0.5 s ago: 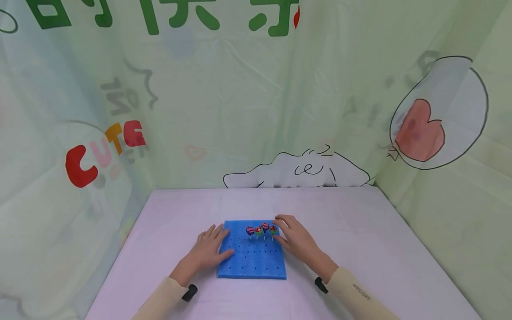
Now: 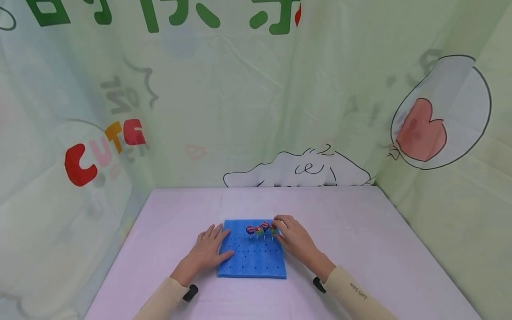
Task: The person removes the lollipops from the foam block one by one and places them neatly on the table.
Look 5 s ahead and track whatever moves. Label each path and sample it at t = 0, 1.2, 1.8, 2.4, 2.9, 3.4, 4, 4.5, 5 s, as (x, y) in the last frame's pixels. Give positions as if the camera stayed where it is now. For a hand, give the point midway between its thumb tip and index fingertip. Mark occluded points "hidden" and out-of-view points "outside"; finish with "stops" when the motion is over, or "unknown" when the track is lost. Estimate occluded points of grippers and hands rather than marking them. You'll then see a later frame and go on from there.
green lollipop: (274, 230) (276, 219) (276, 223) (277, 231) (281, 232) (291, 234) (298, 238) stops
right hand: (285, 230) (288, 216) (287, 221) (287, 228) (291, 229) (302, 234) (310, 237) stops

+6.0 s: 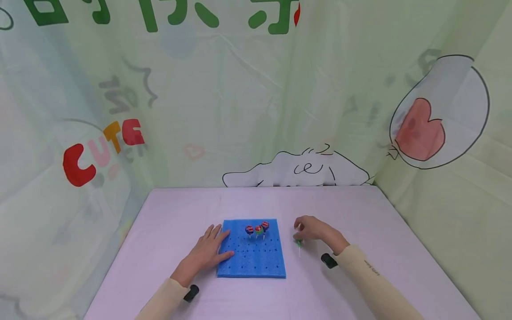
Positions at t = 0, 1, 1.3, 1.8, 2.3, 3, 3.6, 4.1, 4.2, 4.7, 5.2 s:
purple lollipop: (265, 227) (265, 227) (265, 227) (265, 227) (265, 227) (264, 227) (265, 227) (266, 222) (267, 221) (267, 233) (266, 243)
right hand: (306, 233) (288, 224) (281, 226) (278, 226) (278, 226) (278, 226) (278, 225) (280, 220) (280, 220) (281, 232) (278, 241)

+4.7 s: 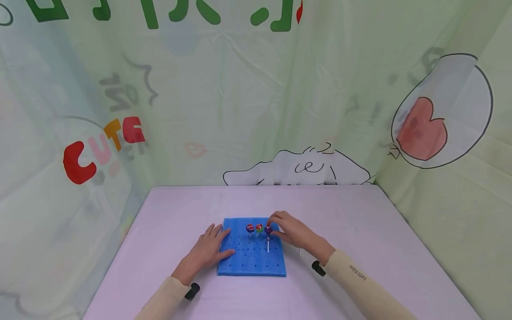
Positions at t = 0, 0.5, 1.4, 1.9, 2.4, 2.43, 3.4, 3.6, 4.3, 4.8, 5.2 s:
green lollipop: (300, 252) (300, 252) (300, 252) (300, 252) (300, 252) (300, 252) (300, 252) (300, 252) (306, 238) stops
purple lollipop: (268, 232) (266, 241) (279, 240) (294, 236) (305, 234) (305, 234) (310, 237) (312, 237) (314, 244) stops
right hand: (281, 231) (278, 240) (290, 238) (305, 235) (317, 233) (317, 233) (321, 236) (320, 236) (313, 234) stops

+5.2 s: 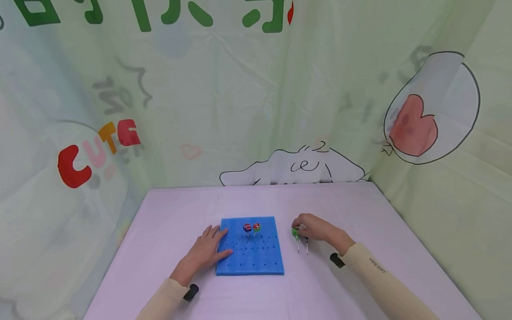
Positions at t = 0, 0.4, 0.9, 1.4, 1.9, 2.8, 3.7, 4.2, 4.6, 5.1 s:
green lollipop: (257, 228) (257, 228) (257, 228) (256, 228) (256, 226) (257, 235) (279, 232) (294, 229) (305, 230) (314, 233)
right hand: (306, 231) (297, 225) (281, 227) (269, 227) (267, 225) (268, 234) (290, 230) (305, 228) (316, 228) (326, 232)

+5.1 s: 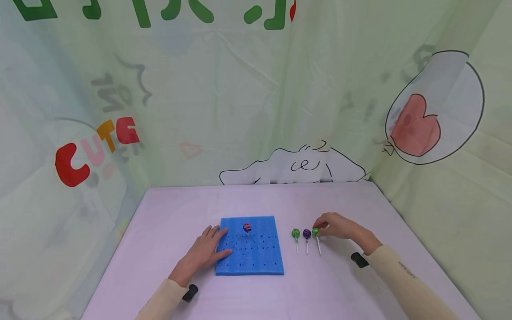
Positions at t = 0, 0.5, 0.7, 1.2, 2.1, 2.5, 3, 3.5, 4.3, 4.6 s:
right hand: (326, 232) (326, 234) (326, 234) (326, 233) (312, 226) (298, 223) (282, 223) (264, 226) (258, 228) (258, 227)

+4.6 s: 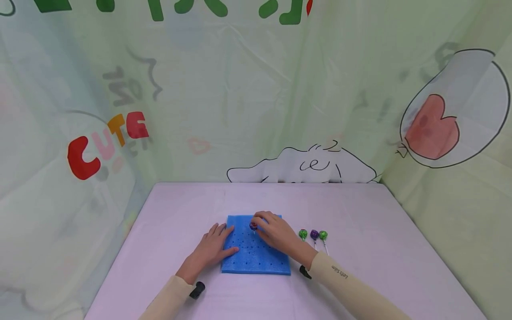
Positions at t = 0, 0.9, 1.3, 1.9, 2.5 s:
purple lollipop: (254, 226) (257, 231) (260, 235) (282, 236) (320, 232)
right hand: (266, 226) (267, 230) (271, 234) (294, 236) (329, 232)

